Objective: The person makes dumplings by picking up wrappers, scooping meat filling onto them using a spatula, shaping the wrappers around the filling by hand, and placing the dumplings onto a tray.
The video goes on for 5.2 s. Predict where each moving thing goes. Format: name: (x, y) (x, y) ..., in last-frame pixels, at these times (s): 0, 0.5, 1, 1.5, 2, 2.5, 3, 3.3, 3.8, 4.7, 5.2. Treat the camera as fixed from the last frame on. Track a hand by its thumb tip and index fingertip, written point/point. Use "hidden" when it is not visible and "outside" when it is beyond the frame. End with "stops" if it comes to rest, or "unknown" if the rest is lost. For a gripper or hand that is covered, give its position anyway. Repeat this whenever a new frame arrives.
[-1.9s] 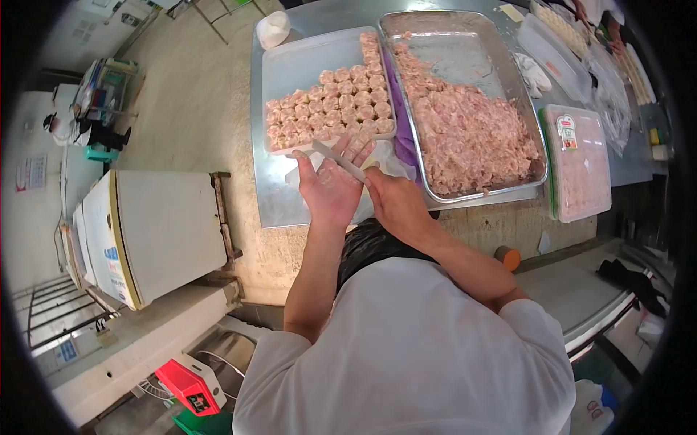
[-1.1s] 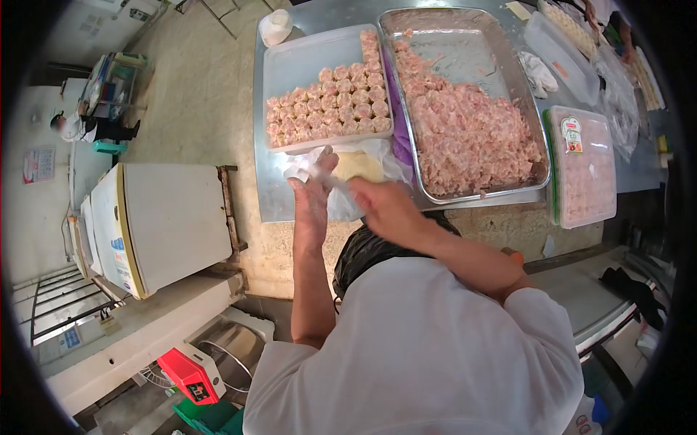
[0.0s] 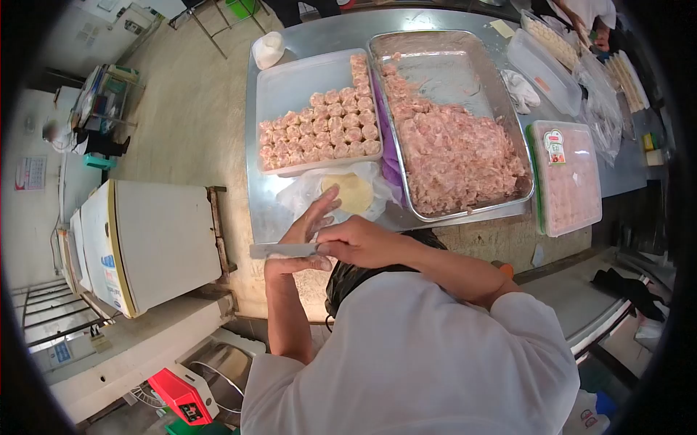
flat metal spatula: (290, 250) (336, 207) (336, 228) (365, 219) (399, 209) (435, 198) (500, 203) (482, 209) (451, 216) (447, 210) (437, 214)
round dumpling wrapper: hidden hidden hidden hidden hidden hidden (327, 189) (353, 211) (367, 222) (358, 194) (380, 198)
left hand: (332, 270)/(332, 187) (273, 226)/(277, 231) (319, 226)/(316, 227) (319, 212)/(311, 209) (293, 200)/(283, 188) (346, 193)/(345, 190) (319, 184)/(318, 169) (344, 208)/(342, 191) (359, 215)/(366, 197) (334, 183)/(353, 174) (355, 183)/(381, 176)
right hand: (322, 251)/(326, 253) (345, 216)/(344, 221) (332, 221)/(333, 226) (346, 225)/(350, 225) (420, 229)/(421, 233) (453, 221)/(451, 222) (525, 216)/(523, 217) (508, 219)/(503, 219) (467, 225)/(463, 222) (479, 225)/(469, 215) (458, 236)/(449, 232)

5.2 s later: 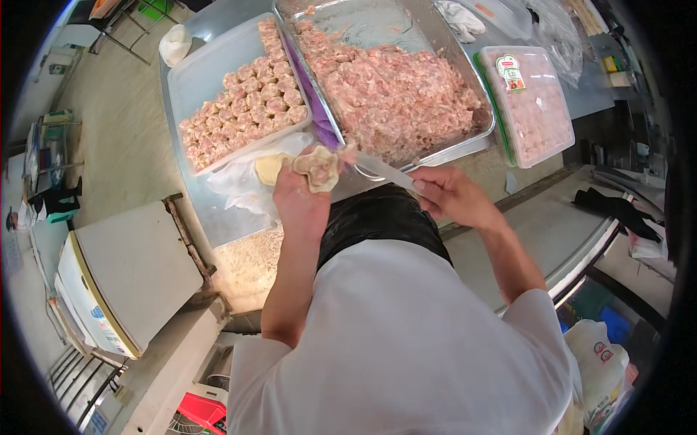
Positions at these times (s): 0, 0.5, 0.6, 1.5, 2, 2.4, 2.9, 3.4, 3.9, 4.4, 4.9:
flat metal spatula: (387, 172) (359, 162) (357, 160) (356, 161) (353, 167) (361, 154) (352, 159) (387, 177) (372, 179) (374, 166) (373, 175)
round dumpling wrapper: (317, 169) (321, 149) (318, 148) (311, 152) (315, 152) (315, 157) (314, 151) (350, 197) (343, 193) (328, 182) (329, 192)
left hand: (284, 161)/(312, 144) (295, 135)/(315, 124) (292, 135)/(310, 125) (275, 145)/(302, 129) (279, 143)/(307, 130) (277, 146)/(304, 131) (281, 138)/(301, 126) (370, 232)/(375, 193) (367, 213)/(362, 189) (366, 195)/(343, 182) (356, 199)/(343, 196)
right hand: (416, 192)/(405, 188) (399, 183)/(388, 163) (395, 181)/(385, 163) (401, 183)/(390, 162) (396, 190)/(378, 176) (402, 176)/(390, 159) (393, 180)/(379, 161) (422, 162)/(424, 158) (411, 162)/(421, 160) (409, 155)/(420, 158) (410, 163)/(419, 162)

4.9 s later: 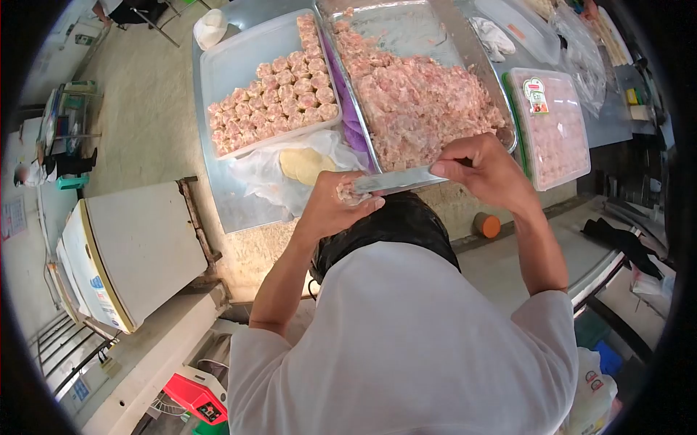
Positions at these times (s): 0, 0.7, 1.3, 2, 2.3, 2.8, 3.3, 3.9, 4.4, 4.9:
flat metal spatula: (399, 179) (379, 184) (381, 171) (384, 143) (419, 155) (495, 134) (448, 103) (435, 101) (424, 100) (437, 156)
round dumpling wrapper: (352, 191) (354, 191) (332, 184) (312, 166) (283, 112) (375, 40) stops
left hand: (379, 201)/(366, 196) (377, 200)/(366, 188) (361, 197)/(345, 189) (302, 150)/(319, 155) (313, 98)/(310, 109) (404, 89)/(404, 62) (319, 166)/(316, 161) (317, 168)/(310, 155) (312, 166)/(311, 158) (316, 167)/(314, 159)
right hand: (436, 172)/(443, 172) (416, 172)/(427, 174) (419, 155)/(436, 161) (421, 139)/(435, 153) (453, 158)/(460, 171) (510, 161)/(510, 147) (469, 135)/(465, 119) (468, 31)/(462, 26) (463, 117)/(439, 102) (467, 175)/(452, 159)

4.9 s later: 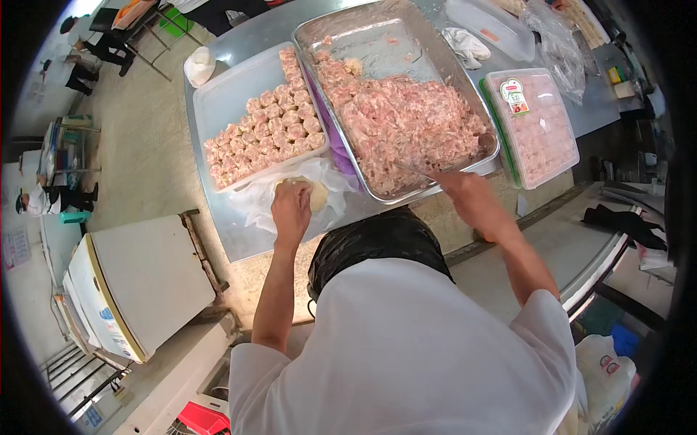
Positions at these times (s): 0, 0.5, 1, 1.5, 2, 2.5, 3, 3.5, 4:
flat metal spatula: (420, 171) (399, 156) (440, 159) (416, 184) (435, 174) (441, 149) (393, 157) (415, 170) (416, 161)
left hand: (309, 193)/(307, 186) (301, 192)/(301, 184) (362, 190)/(357, 175) (357, 189)/(360, 175) (330, 191)/(331, 181) (314, 195)/(313, 188) (302, 189)/(303, 182) (302, 196)/(302, 188) (309, 192)/(309, 185)
right hand: (451, 185)/(435, 171) (436, 175)/(424, 166) (463, 179)/(452, 160) (433, 207)/(423, 186) (461, 177)/(452, 171) (474, 154)/(464, 147) (421, 160)/(417, 156) (446, 175)/(440, 173) (446, 167)/(434, 161)

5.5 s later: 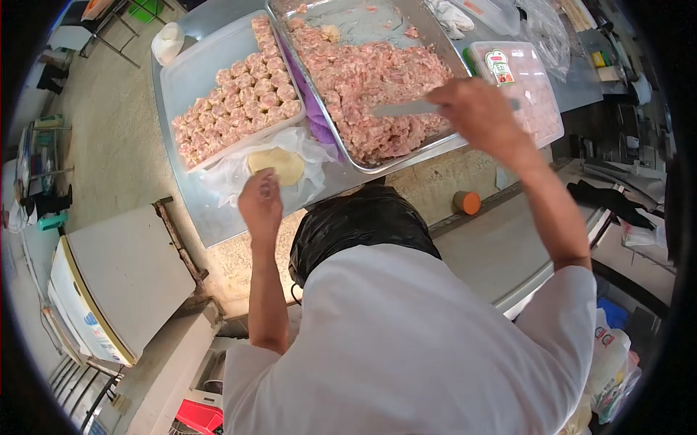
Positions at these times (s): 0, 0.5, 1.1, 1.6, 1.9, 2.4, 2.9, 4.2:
flat metal spatula: (406, 109) (408, 122) (278, 156) (336, 150) (378, 147) (416, 150) (397, 158) (396, 155)
round dumpling wrapper: hidden hidden hidden (231, 158) (231, 177) (287, 180) (302, 182) (294, 177)
left hand: (277, 182)/(273, 172) (292, 172)/(286, 165) (279, 167)/(277, 164) (210, 170)/(221, 161) (217, 174)/(221, 160) (278, 178)/(285, 157) (288, 177)/(299, 157) (264, 168)/(285, 155)
right hand: (449, 110)/(437, 101) (444, 135)/(440, 126) (293, 177)/(300, 176) (295, 170)/(298, 170) (413, 167)/(402, 153) (450, 159)/(444, 159) (416, 165)/(417, 172) (440, 162)/(430, 159)

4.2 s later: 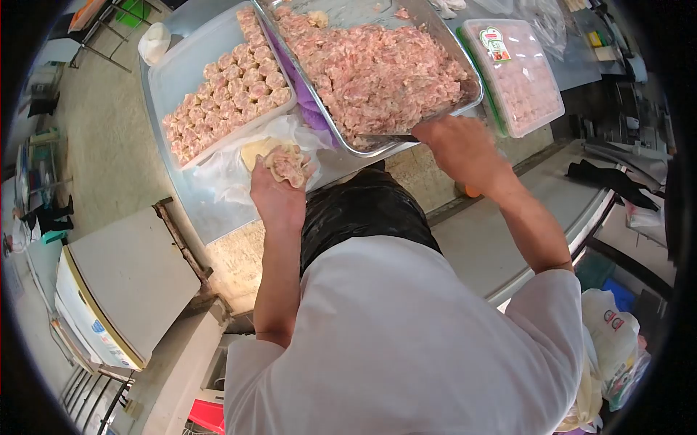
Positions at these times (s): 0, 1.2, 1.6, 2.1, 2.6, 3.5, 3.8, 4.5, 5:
flat metal spatula: (392, 136) (384, 149) (382, 143) (379, 152) (392, 144) (364, 141) (354, 141) (382, 154) (401, 119)
round dumpling wrapper: (288, 165) (298, 164) (314, 159) (330, 150) (299, 157) (321, 133) (317, 131) (349, 174) (340, 147)
left hand: (255, 158)/(277, 144) (266, 154)/(294, 140) (291, 147)/(312, 139) (303, 137)/(328, 129) (270, 144)/(293, 134) (292, 116)/(314, 109) (287, 116)/(307, 109) (377, 199)/(373, 160) (372, 176)/(352, 125)
right hand: (438, 141)/(428, 139) (418, 166)/(420, 175) (418, 157)/(411, 148) (411, 171)/(409, 175) (425, 151)/(429, 154) (409, 162)/(397, 142) (397, 160)/(383, 140) (416, 139)/(420, 136) (440, 115)/(449, 122)

